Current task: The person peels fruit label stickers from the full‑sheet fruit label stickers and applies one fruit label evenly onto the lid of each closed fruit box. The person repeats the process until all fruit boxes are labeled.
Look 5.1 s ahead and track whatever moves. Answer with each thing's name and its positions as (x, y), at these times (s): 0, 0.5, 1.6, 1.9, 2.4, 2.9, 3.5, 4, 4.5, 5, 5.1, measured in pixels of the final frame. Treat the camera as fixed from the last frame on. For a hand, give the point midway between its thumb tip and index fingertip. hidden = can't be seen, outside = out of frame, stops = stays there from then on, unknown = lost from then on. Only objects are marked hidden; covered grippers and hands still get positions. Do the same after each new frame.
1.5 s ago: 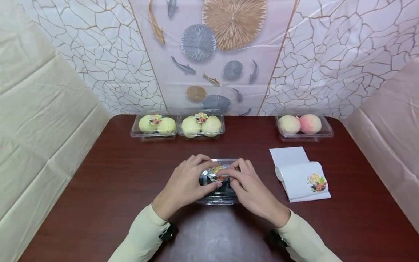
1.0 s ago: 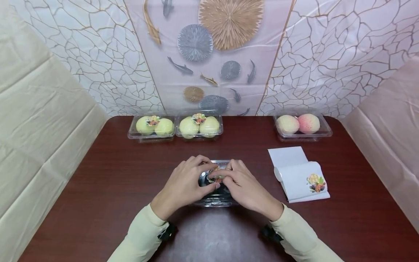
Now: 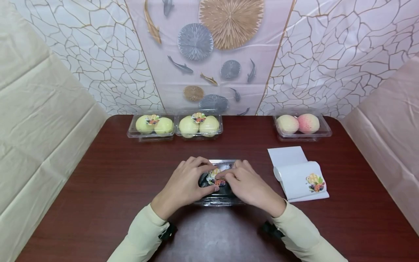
clear box of dark avocados: (215, 183) (220, 182) (237, 162) (246, 150) (248, 133) (246, 128) stops
clear box of peaches: (301, 125) (301, 125) (301, 125) (301, 125) (301, 125) (301, 125) (301, 125) (305, 128) (314, 122) (286, 161) (279, 167)
colorful fruit label sticker: (216, 178) (217, 178) (240, 157) (248, 146) (250, 127) (247, 121) stops
left hand: (221, 178) (222, 177) (209, 190) (208, 194) (208, 196) (209, 199) (210, 203) (210, 203) (215, 199) (222, 184) (225, 182)
right hand: (227, 175) (245, 171) (253, 161) (261, 150) (264, 132) (266, 123) (331, 123) (319, 126) (329, 126) (309, 164) (303, 169)

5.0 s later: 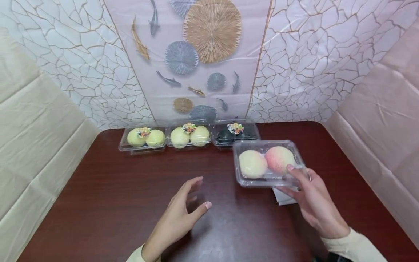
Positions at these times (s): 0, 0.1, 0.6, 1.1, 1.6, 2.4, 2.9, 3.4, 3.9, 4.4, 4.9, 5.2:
clear box of peaches: (268, 163) (262, 169) (238, 180) (225, 183) (220, 185) (217, 184) (214, 181) stops
curled white sticker backing sheet: (285, 193) (285, 193) (285, 193) (285, 193) (285, 193) (285, 193) (285, 193) (285, 193) (285, 193) (285, 193) (288, 183) (285, 177)
left hand: (212, 189) (215, 188) (219, 184) (206, 187) (201, 188) (200, 186) (197, 185) stops
right hand: (293, 165) (287, 171) (263, 181) (249, 191) (245, 195) (244, 187) (243, 189) (241, 193) (245, 192) (309, 175) (306, 180) (301, 175)

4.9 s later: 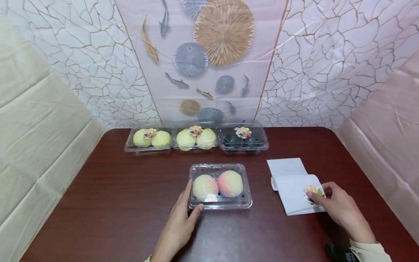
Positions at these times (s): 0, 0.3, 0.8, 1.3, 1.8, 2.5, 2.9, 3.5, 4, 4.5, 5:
curled white sticker backing sheet: (299, 193) (298, 188) (257, 180) (233, 196) (235, 193) (241, 191) (241, 192) (242, 194) (244, 198) (246, 198) (240, 200)
colorful fruit label sticker: (314, 195) (311, 189) (266, 189) (230, 212) (225, 209) (227, 207) (229, 207) (234, 204) (233, 208) (232, 208) (228, 210)
left hand: (201, 191) (201, 191) (202, 188) (232, 212) (229, 208) (231, 212) (230, 214) (232, 214) (230, 218) (227, 218) (225, 220)
right hand: (316, 188) (311, 184) (269, 184) (236, 206) (237, 213) (236, 217) (237, 218) (236, 217) (237, 222) stops

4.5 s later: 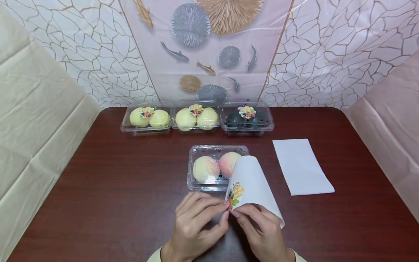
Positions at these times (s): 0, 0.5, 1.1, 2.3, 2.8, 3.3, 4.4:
curled white sticker backing sheet: (252, 186) (245, 188) (254, 190) (301, 150) (296, 170) (300, 168) (300, 168)
colorful fruit label sticker: (235, 195) (231, 197) (235, 203) (208, 183) (210, 184) (216, 189) (230, 203)
left hand: (230, 206) (228, 208) (228, 209) (200, 180) (203, 181) (207, 194) (233, 195)
right hand: (237, 213) (238, 211) (245, 210) (331, 159) (334, 183) unknown

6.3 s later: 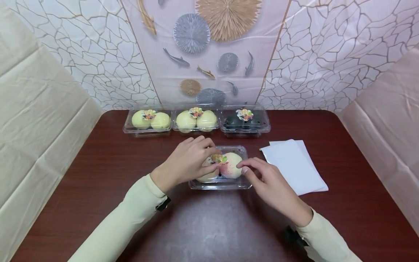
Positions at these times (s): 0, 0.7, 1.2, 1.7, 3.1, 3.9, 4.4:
clear box of peaches: (219, 167) (220, 167) (220, 167) (221, 167) (231, 168) (229, 170) (239, 165)
colorful fruit label sticker: (218, 159) (221, 160) (220, 162) (221, 164) (229, 165) (228, 165) (238, 160)
left hand: (223, 160) (226, 160) (223, 162) (224, 161) (220, 155) (210, 168) (216, 162)
right hand: (242, 168) (239, 158) (222, 161) (224, 161) (265, 155) (256, 164) (269, 160)

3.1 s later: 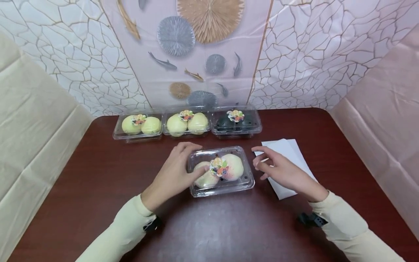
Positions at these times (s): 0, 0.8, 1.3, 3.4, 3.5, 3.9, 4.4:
clear box of peaches: (220, 171) (219, 172) (229, 168) (291, 129) (291, 129) (288, 127) (285, 124)
colorful fruit label sticker: (219, 167) (219, 168) (228, 162) (295, 121) (295, 121) (290, 120) (286, 117)
left hand: (210, 158) (200, 171) (206, 165) (285, 146) stops
right hand: (256, 156) (247, 165) (259, 161) unknown

